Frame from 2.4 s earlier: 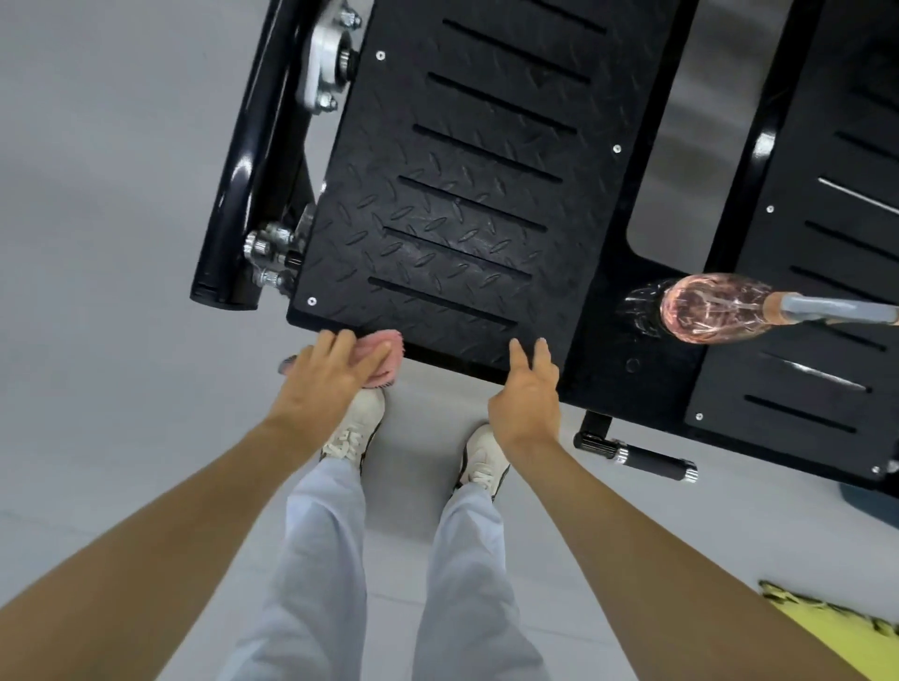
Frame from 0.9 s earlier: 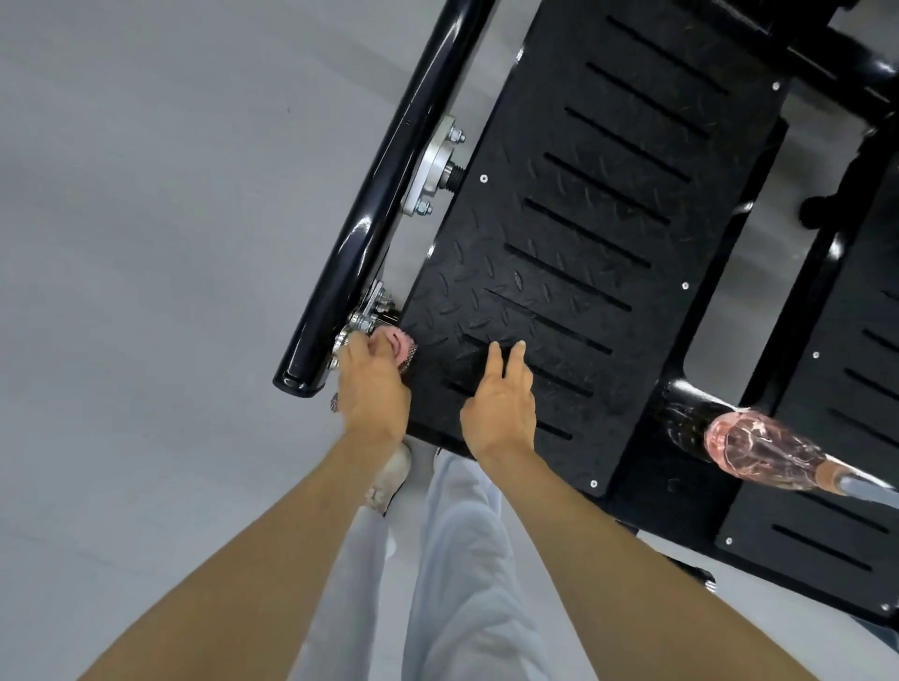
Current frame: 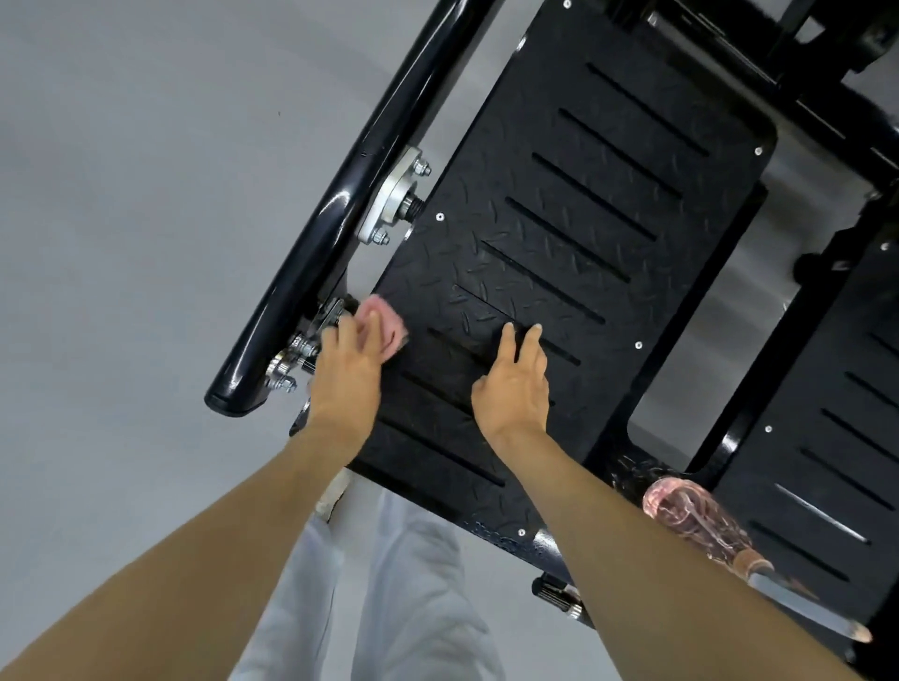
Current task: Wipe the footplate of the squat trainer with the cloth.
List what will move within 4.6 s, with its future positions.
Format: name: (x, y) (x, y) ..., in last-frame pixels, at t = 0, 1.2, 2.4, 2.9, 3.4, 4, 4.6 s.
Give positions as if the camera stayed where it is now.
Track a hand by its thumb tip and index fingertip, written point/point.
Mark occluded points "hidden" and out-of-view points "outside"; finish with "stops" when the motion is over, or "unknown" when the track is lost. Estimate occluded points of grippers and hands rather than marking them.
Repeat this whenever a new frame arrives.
pink cloth: (377, 327) (348, 347) (454, 200) (462, 184) (537, 39) (647, 34) (629, 24)
left hand: (361, 377)/(365, 313) (333, 381)/(341, 346) (425, 238)/(446, 167) (426, 236)/(454, 169) (516, 72)/(524, 19) (622, 61)/(644, 16) (602, 57)/(625, 4)
right hand: (486, 374)/(516, 317) (413, 370)/(447, 311) (518, 211)/(591, 123) (518, 214)/(613, 122) (515, 207)/(619, 125) (689, 168)/(756, 164) (712, 175)/(769, 201)

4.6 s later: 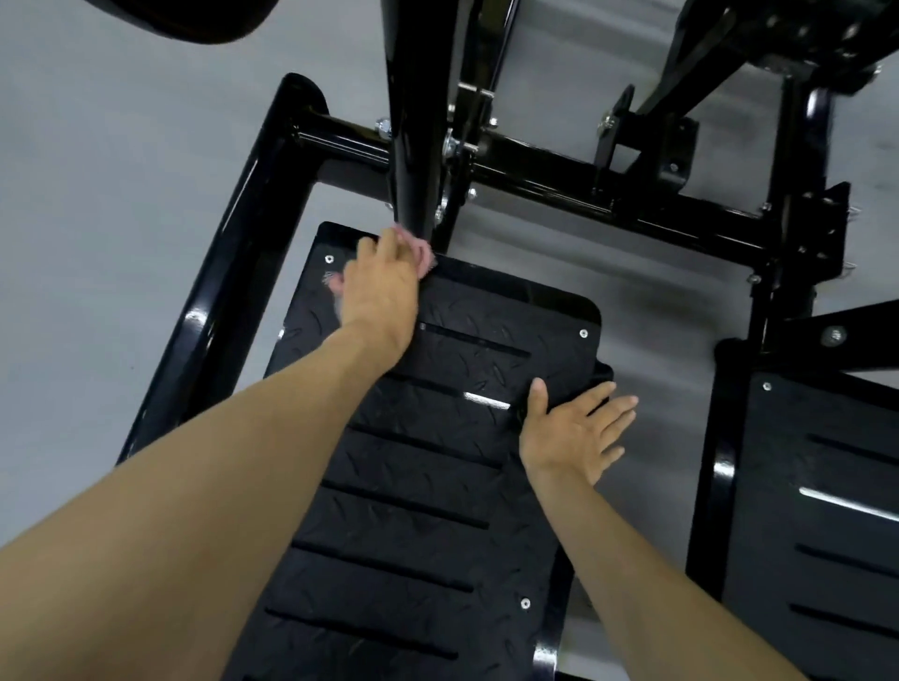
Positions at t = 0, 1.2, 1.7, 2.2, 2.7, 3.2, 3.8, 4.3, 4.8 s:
pink cloth: (402, 257) (599, 345) (558, 355) (495, 362) (441, 354) (440, 355) (448, 346) (489, 415) (479, 422)
left hand: (385, 293)/(392, 240) (573, 371)/(614, 348) (544, 371)/(581, 335) (479, 391)/(512, 341) (425, 367)/(472, 325) (418, 394)/(457, 337) (443, 380)/(454, 323) (471, 428)/(518, 395) (458, 443)/(502, 398)
right hand: (541, 380)/(617, 385) (527, 431)/(620, 423) (516, 429)/(620, 420) (505, 432)/(592, 386) (480, 448)/(566, 404) (462, 490)/(560, 438) (463, 493)/(559, 435) (463, 490)/(559, 435) (467, 494)/(572, 452)

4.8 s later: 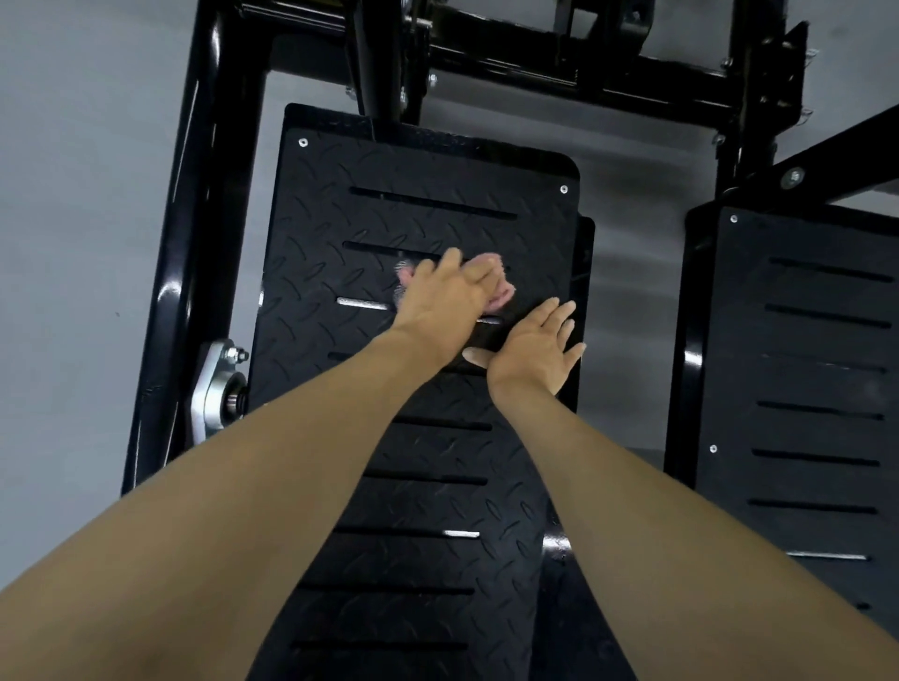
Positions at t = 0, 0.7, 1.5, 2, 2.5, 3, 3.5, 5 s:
pink cloth: (475, 284) (443, 285) (328, 318) (431, 335) (435, 334) (485, 385) (469, 388) (456, 445)
left hand: (458, 307)/(493, 258) (418, 315)/(466, 248) (314, 356)/(331, 285) (407, 368)/(447, 299) (424, 364)/(432, 304) (468, 418)/(504, 360) (459, 416)/(487, 363) (449, 475)/(459, 418)
right hand: (473, 353)/(562, 300) (468, 355)/(561, 299) (506, 388)/(550, 344) (527, 407)/(560, 352) (529, 409)/(562, 352) (505, 431)/(555, 377) (491, 446)/(536, 389) (506, 486)/(549, 426)

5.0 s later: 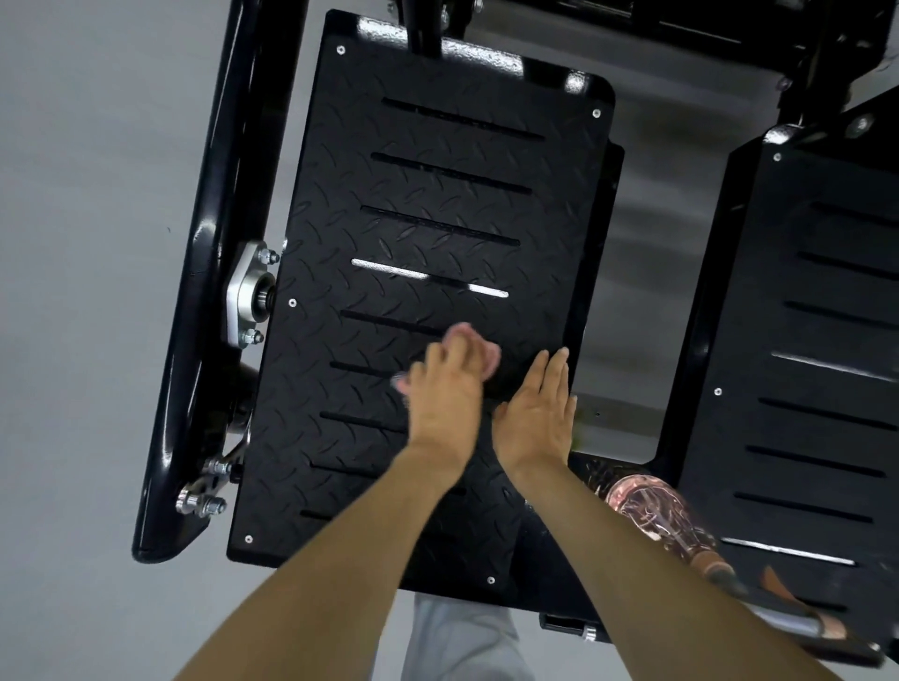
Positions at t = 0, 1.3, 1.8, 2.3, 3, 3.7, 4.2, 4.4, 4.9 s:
pink cloth: (462, 355) (474, 404) (391, 390) (381, 394) (377, 440) (327, 436) (473, 468) (431, 460) (469, 517)
left hand: (453, 381)/(468, 331) (473, 431)/(509, 386) (389, 417)/(401, 360) (371, 423)/(409, 374) (361, 468)/(398, 416) (314, 467)/(335, 405) (468, 492)/(485, 434) (420, 482)/(446, 426) (465, 547)/(494, 493)
right hand: (506, 399)/(554, 348) (509, 455)/(542, 392) (472, 469)/(523, 422) (488, 484)/(541, 440) (485, 502)/(525, 447) (483, 509)/(519, 449) (491, 515)/(523, 453) (500, 524)/(526, 458) (504, 521)/(532, 466)

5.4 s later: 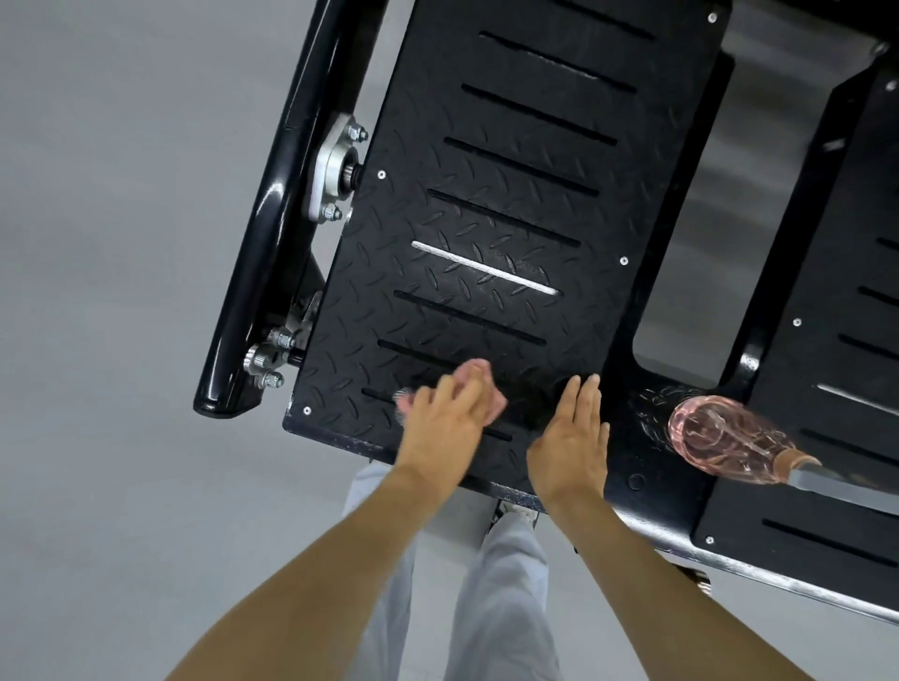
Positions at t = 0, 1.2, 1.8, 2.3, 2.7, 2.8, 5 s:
pink cloth: (468, 392) (414, 422) (481, 450) (402, 422) (567, 496) (563, 508) (646, 217)
left hand: (457, 430)/(487, 370) (380, 470)/(409, 415) (472, 471)/(494, 417) (411, 462)/(399, 405) (559, 534)/(604, 491) (535, 532)/(599, 515) (625, 232)/(692, 225)
right hand: (547, 437)/(588, 374) (510, 492)/(540, 432) (534, 517)/(558, 455) (551, 524)/(568, 459) (592, 528)/(615, 475) (608, 543)/(627, 482) (575, 324)/(633, 331)

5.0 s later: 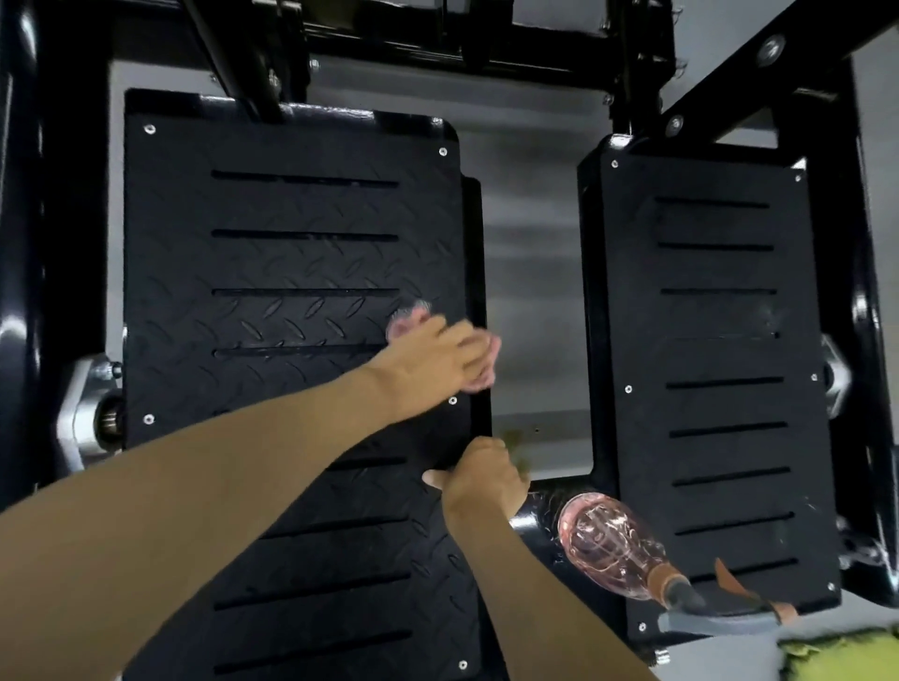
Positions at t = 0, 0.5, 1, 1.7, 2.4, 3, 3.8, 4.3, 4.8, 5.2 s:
pink cloth: (457, 351) (460, 353) (463, 355) (490, 561) (579, 604) (613, 512) (549, 576) (553, 637) (613, 522) (581, 614)
pink spray bottle with grey nozzle: (631, 557) (631, 557) (631, 557) (631, 557) (686, 613) (722, 634) (720, 672) (713, 680) (714, 679) outside

